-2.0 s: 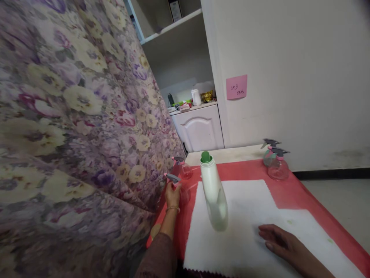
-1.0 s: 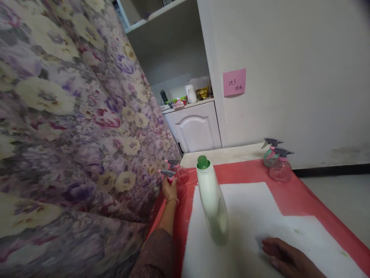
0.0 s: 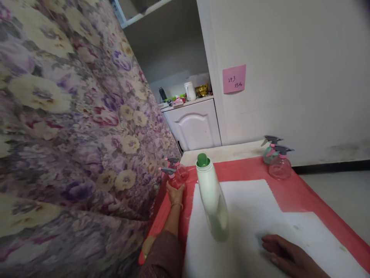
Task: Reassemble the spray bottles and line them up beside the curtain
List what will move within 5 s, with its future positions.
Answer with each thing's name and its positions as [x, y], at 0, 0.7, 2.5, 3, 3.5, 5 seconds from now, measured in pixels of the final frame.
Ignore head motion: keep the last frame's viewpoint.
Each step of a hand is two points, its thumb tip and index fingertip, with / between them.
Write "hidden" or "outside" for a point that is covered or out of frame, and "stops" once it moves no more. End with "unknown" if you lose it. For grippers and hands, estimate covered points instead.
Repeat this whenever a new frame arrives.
clear pink spray bottle body: [280, 167] [280, 167] [280, 167] [278, 164] [303, 156] [272, 246]
grey and pink spray head with tube: [282, 149] [282, 149] [282, 149] [280, 147] [315, 133] [265, 219]
right hand: [271, 256]/[262, 244] [270, 256]/[262, 244] [284, 170]/[291, 159] [275, 168]/[282, 156] [296, 159]/[309, 146] [268, 253]/[273, 225]

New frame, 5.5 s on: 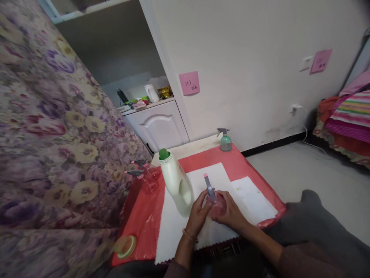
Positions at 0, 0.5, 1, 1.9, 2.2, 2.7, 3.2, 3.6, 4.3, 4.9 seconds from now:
left hand: [214, 202]/[214, 189] [213, 197]/[214, 188] [215, 197]/[213, 190] [204, 192]/[211, 187] [211, 192]/[212, 190] [210, 191]/[213, 189] stops
right hand: [215, 217]/[216, 193] [215, 218]/[214, 192] [214, 219]/[217, 194] [211, 211]/[211, 191] [208, 201]/[211, 193] [208, 201]/[210, 192] [207, 200]/[210, 194] [208, 200]/[210, 194] [208, 199]/[209, 192] [210, 201]/[208, 195]

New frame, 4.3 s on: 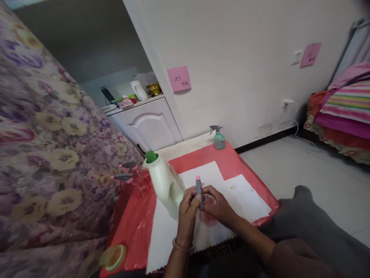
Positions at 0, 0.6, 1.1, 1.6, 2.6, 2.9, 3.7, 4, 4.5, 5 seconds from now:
clear pink spray bottle body: [208, 212] [208, 212] [208, 212] [208, 213] [208, 211] [208, 211] [213, 217] [211, 217] [211, 216] [210, 210]
grey and pink spray head with tube: [199, 192] [199, 191] [199, 191] [199, 192] [187, 192] [186, 194] [180, 249] [158, 232] [170, 239] [171, 239]
left hand: [200, 195]/[203, 191] [199, 194]/[203, 190] [200, 194]/[203, 193] [194, 197]/[200, 190] [194, 201]/[193, 191] [196, 202]/[193, 193] [179, 267]/[181, 241] [151, 251]/[154, 231] [162, 247]/[171, 236] [161, 246]/[167, 232]
right hand: [200, 204]/[201, 196] [201, 206]/[199, 200] [200, 203]/[200, 195] [202, 206]/[199, 200] [207, 228]/[207, 195] [209, 227]/[206, 196] [210, 231]/[208, 200] [211, 232]/[209, 200] [211, 231]/[210, 200] [208, 224]/[209, 196]

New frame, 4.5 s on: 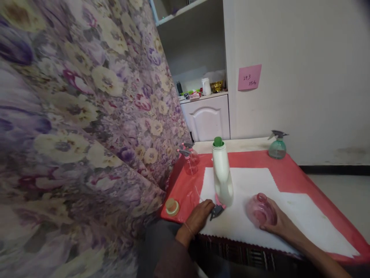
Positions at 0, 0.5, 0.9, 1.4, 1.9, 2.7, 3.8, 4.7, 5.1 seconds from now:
clear pink spray bottle body: [261, 211] [261, 205] [259, 178] [241, 141] [234, 135] [233, 132] [232, 130] stops
right hand: [260, 223]/[261, 197] [259, 215]/[260, 192] [254, 188]/[258, 168] [244, 152]/[241, 131] [243, 144]/[231, 126] [243, 139]/[230, 124] [244, 134]/[228, 123] stops

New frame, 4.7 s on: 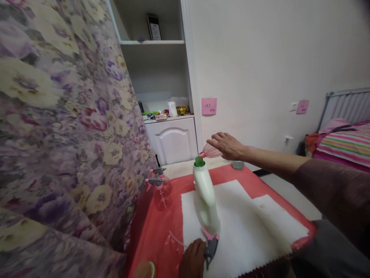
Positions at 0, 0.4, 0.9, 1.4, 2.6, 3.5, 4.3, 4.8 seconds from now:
clear pink spray bottle body: [213, 149] [213, 149] [212, 148] [212, 147] [209, 146] [204, 146] [212, 149] [252, 203]
left hand: [197, 257]/[206, 244] [197, 258]/[207, 245] [197, 257]/[206, 245] [198, 256]/[206, 244] [199, 258]/[208, 245] [198, 258]/[208, 243] [195, 259]/[207, 244] [208, 259]/[212, 242]
right hand: [224, 150]/[208, 143] [223, 150]/[208, 143] [223, 148]/[208, 143] [222, 146]/[207, 142] [217, 142]/[204, 141] [212, 148]/[198, 146] [223, 152]/[208, 143] [254, 215]/[248, 191]

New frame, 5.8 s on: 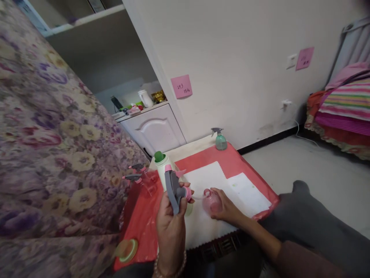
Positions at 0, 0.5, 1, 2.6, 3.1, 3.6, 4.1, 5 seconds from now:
clear pink spray bottle body: [212, 203] [212, 204] [213, 204] [210, 198] [208, 195] [209, 195] [210, 200] [214, 200]
grey and pink spray head with tube: [175, 190] [191, 183] [201, 186] [201, 186] [200, 186] [201, 186] [202, 186] [205, 186]
left hand: [185, 197]/[181, 186] [198, 188]/[195, 182] [206, 190]/[205, 187] [206, 194]/[203, 189] unknown
right hand: [213, 217]/[212, 190] [214, 217]/[211, 190] [213, 216]/[210, 189] [204, 198]/[199, 189] [202, 194]/[202, 193] [203, 196]/[205, 193] [202, 194]/[207, 190] [204, 197]/[207, 189]

